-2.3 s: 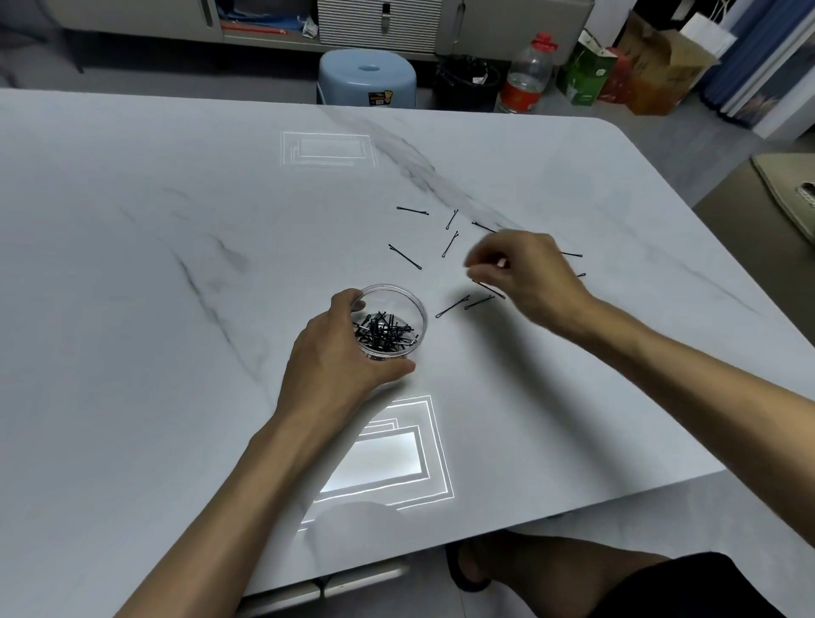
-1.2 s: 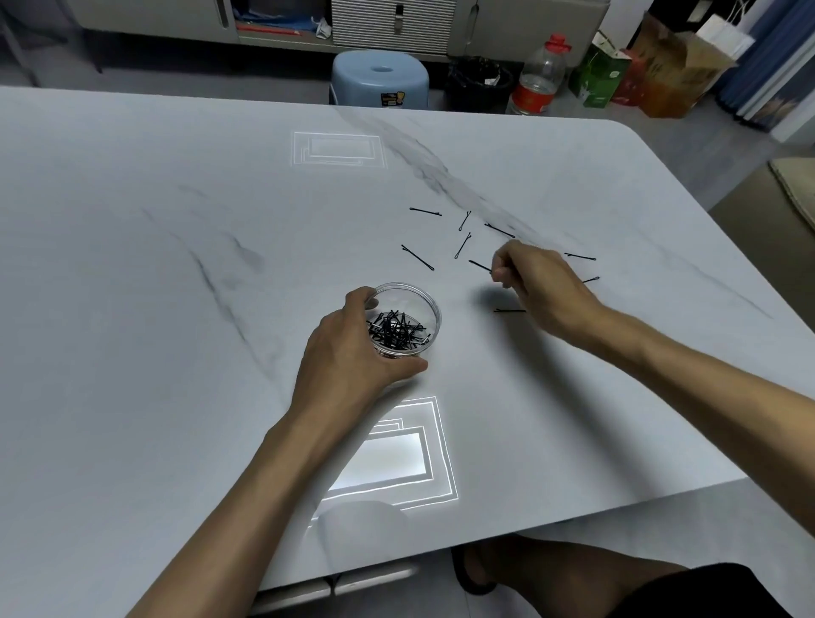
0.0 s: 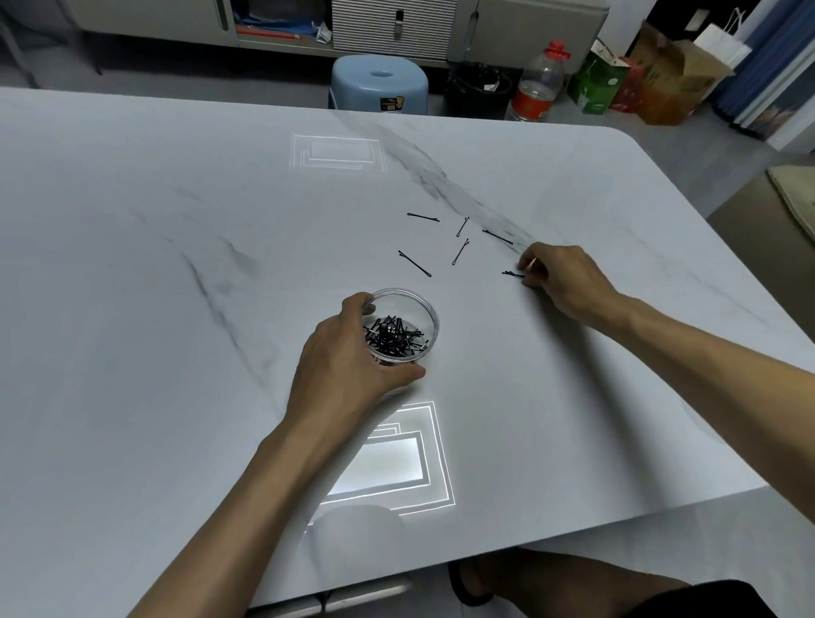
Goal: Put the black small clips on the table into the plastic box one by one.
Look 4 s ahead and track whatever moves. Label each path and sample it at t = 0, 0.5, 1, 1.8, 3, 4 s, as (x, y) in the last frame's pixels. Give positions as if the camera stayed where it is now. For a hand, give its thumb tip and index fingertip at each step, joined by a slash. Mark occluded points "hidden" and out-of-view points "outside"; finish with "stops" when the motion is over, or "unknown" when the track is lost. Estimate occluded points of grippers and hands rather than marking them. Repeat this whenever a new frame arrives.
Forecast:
black hair clip: (580, 262) (580, 262) (580, 262) (580, 262) (533, 259) hidden
black hair clip: hidden (569, 301) (543, 296) hidden hidden hidden
black hair clip: (513, 274) (564, 272) hidden hidden hidden hidden
right hand: (536, 278)/(525, 273) (583, 279)/(575, 279) (564, 296)/(557, 299) (575, 304)/(582, 272) (569, 271)/(555, 268) (399, 305)/(394, 300)

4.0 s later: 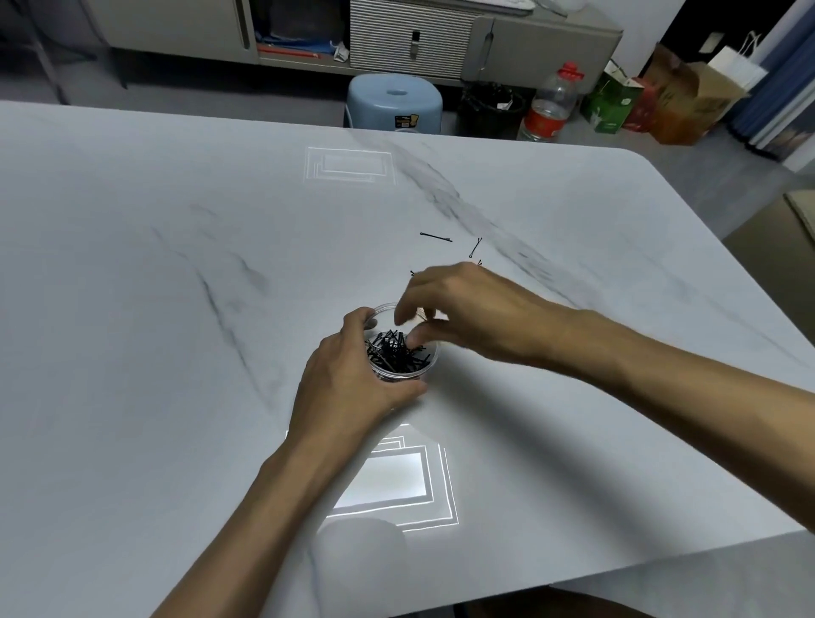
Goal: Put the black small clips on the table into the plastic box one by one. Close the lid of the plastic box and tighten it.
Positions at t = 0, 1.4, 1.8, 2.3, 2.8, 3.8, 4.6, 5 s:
clear round plastic box: (400, 347) (396, 339) (396, 338) (396, 340) (397, 340) (433, 376) (459, 430) (452, 440)
translucent round plastic lid: (749, 450) (749, 450) (749, 450) (749, 450) (749, 450) (749, 450) (588, 445) (511, 440)
black hair clip: (413, 273) (413, 273) (415, 281) (388, 325) hidden hidden hidden hidden
left hand: (429, 385)/(379, 310) (419, 379)/(371, 306) (418, 377)/(370, 306) (422, 376)/(372, 305) (420, 377)/(373, 304) (460, 426)/(411, 342) (493, 495)/(441, 394) (488, 508)/(436, 406)
right hand: (411, 330)/(406, 324) (472, 273)/(462, 272) (446, 277)/(439, 277) (410, 318)/(403, 316) (439, 242)/(444, 235) (569, 372)/(565, 347) (572, 482)/(548, 352) (502, 486)/(472, 367)

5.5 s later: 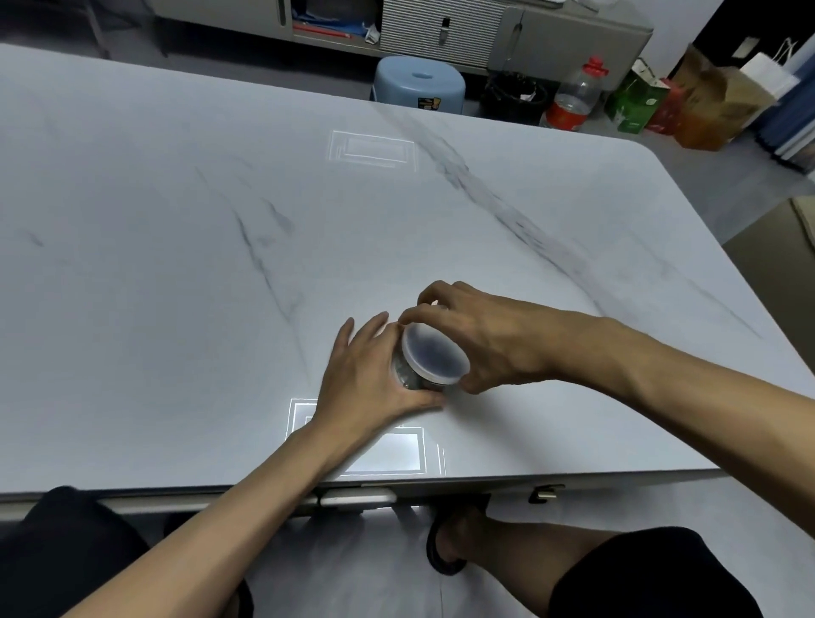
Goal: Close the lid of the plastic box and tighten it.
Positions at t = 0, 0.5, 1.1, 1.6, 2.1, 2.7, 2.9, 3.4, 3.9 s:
clear round plastic box: (420, 364) (417, 358) (422, 360) (419, 359) (426, 360) (420, 359) (420, 358) (435, 354) (619, 287)
translucent round plastic lid: (434, 353) (429, 340) (435, 344) (431, 341) (441, 346) (438, 347) (437, 350) (451, 342) (647, 262)
left hand: (452, 399)/(422, 330) (446, 387)/(420, 323) (452, 385)/(419, 333) (445, 388)/(421, 337) (449, 392)/(421, 332) (450, 389)/(421, 329) (453, 387)/(421, 331) (423, 389)/(426, 338) (547, 297)/(547, 278)
right hand: (456, 378)/(403, 319) (411, 377)/(453, 322) (434, 379)/(438, 318) (405, 362)/(461, 320) (418, 335)/(466, 314) (429, 380)/(430, 318) (420, 377)/(430, 318) (422, 374)/(455, 286) (602, 299)/(627, 248)

